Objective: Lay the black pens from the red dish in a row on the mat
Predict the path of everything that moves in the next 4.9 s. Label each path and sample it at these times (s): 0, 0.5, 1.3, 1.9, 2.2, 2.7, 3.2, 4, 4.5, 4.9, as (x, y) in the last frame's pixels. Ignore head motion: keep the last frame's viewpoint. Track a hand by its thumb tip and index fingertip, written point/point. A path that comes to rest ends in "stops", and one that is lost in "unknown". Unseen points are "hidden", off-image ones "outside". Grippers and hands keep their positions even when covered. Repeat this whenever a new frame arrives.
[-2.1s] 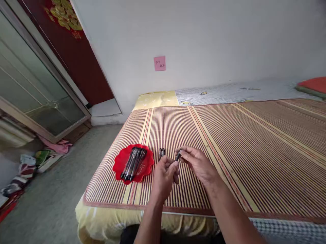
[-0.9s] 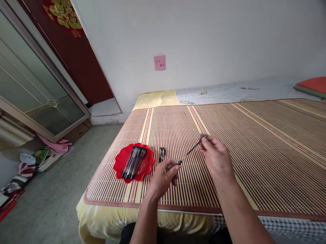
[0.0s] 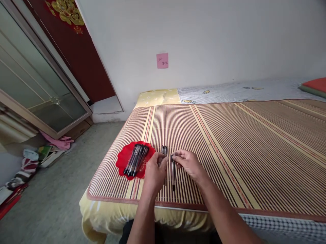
black pen barrel: (173, 176) (168, 172) stops
thin pen refill with tip: (172, 167) (166, 172) (166, 172) (166, 172) hidden hidden hidden hidden hidden hidden
left hand: (169, 157)/(167, 160) (155, 152)/(153, 155) (151, 152)/(151, 154) (160, 164)/(164, 164) (162, 169)/(168, 164) (164, 172)/(169, 166) (165, 172)/(169, 168) (166, 174)/(170, 169) stops
right hand: (171, 157)/(172, 157) (172, 160)/(170, 154) (170, 183)/(166, 164) (168, 181)/(164, 164) (168, 181)/(163, 163) (169, 180)/(163, 163) (171, 181)/(164, 161) (173, 179)/(164, 161) (180, 166)/(166, 155) (179, 165)/(166, 155)

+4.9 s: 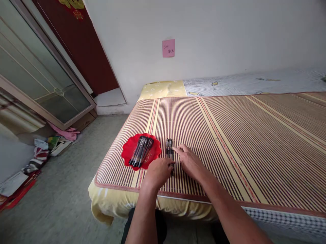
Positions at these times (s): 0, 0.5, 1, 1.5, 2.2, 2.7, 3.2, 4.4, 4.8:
black pen barrel: hidden hidden hidden hidden hidden (141, 153) (148, 144) (151, 149) (151, 148)
clear and black pen cap: hidden hidden hidden hidden hidden (148, 142) (150, 132) (182, 140) (176, 141)
left hand: (172, 166)/(176, 163) (172, 166)/(175, 161) (169, 167)/(171, 162) (168, 168)/(173, 162) (129, 148)/(131, 149) (140, 153)/(138, 154) (149, 146)/(147, 149) (154, 142)/(153, 143) (154, 143)/(154, 142)
right hand: (184, 157)/(171, 148) (179, 157)/(171, 148) (176, 167)/(176, 164) (175, 172)/(176, 167) (188, 147)/(186, 150) (190, 145)/(189, 147) (185, 144)/(182, 146) (181, 140)/(180, 138) (175, 141)/(174, 139)

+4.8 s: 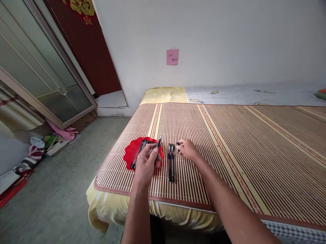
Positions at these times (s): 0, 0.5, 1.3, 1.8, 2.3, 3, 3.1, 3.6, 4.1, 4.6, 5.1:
black pen barrel: (155, 152) (157, 153) (159, 153) (168, 153) (179, 157) (180, 161) (180, 162) (183, 162) (176, 162) (180, 167) (181, 163)
thin pen refill with tip: hidden hidden hidden hidden (186, 151) (186, 153) (186, 154) (188, 153) (207, 148) (191, 153) (192, 157)
left hand: (159, 147)/(159, 147) (161, 148)/(160, 148) (163, 148)/(162, 148) (174, 151)/(170, 151) (183, 157)/(181, 157) (189, 156)/(184, 160) (190, 158)/(180, 159) (190, 157)/(185, 165) (183, 155)/(179, 161) (188, 158)/(183, 161) (182, 152)/(185, 157)
right hand: (177, 146)/(176, 144) (177, 153)/(175, 144) (175, 153)/(174, 143) (181, 147)/(177, 146) (186, 146)/(186, 147) (187, 149)/(184, 148) (186, 149)/(185, 149) (189, 147)/(186, 147) (217, 137)/(216, 138) (199, 143)/(195, 140) (194, 143)/(192, 141)

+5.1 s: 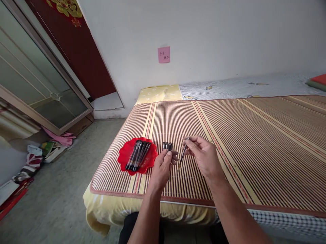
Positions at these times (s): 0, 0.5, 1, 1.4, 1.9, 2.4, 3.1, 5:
black pen barrel: (170, 162) (172, 169) stops
thin pen refill with tip: (182, 155) (181, 162) (174, 164) (177, 166) (175, 168) (175, 168) (175, 167) hidden
left hand: (173, 150)/(177, 155) (154, 149)/(157, 148) (164, 165)/(166, 164) (168, 173)/(173, 164) (169, 174)/(174, 166) (168, 173)/(173, 168) (167, 164)/(171, 157) (173, 166)/(180, 168)
right hand: (184, 140)/(183, 139) (176, 150)/(176, 151) (175, 155)/(173, 150) (181, 174)/(174, 164) (176, 175)/(171, 166) (175, 179)/(170, 168) (174, 179)/(171, 165) (174, 177)/(170, 169)

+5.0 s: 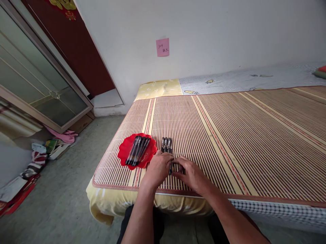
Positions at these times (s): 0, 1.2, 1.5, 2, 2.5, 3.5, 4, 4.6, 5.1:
left hand: (171, 160)/(178, 162) (169, 161)/(175, 165) (170, 161)/(175, 165) (166, 159)/(172, 160) (143, 147)/(147, 143) (145, 147)/(148, 143) stops
right hand: (172, 171)/(169, 163) (170, 143)/(167, 139) (170, 143)/(168, 139) (168, 139)/(166, 135) (165, 143)/(164, 139) (163, 142)/(161, 139) (166, 138)/(163, 134) (168, 175)/(162, 166) (170, 175)/(166, 161)

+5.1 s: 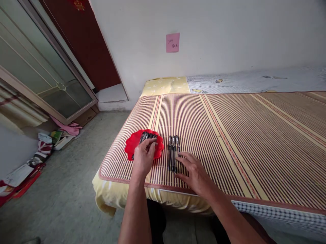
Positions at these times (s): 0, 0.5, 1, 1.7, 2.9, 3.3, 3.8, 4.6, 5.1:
left hand: (155, 143)/(158, 141) (155, 143)/(158, 140) (156, 143)/(159, 140) (156, 143)/(159, 141) (157, 144)/(159, 141) (157, 144)/(161, 141) (160, 146)/(163, 144) (167, 155)/(169, 161) (167, 156)/(169, 163)
right hand: (177, 172)/(173, 158) (177, 171)/(173, 160) (178, 170)/(173, 160) (174, 171)/(170, 161) (171, 171)/(165, 165) (168, 169)/(164, 165) (168, 170)/(164, 161) (179, 163)/(174, 157) (184, 161)/(177, 155)

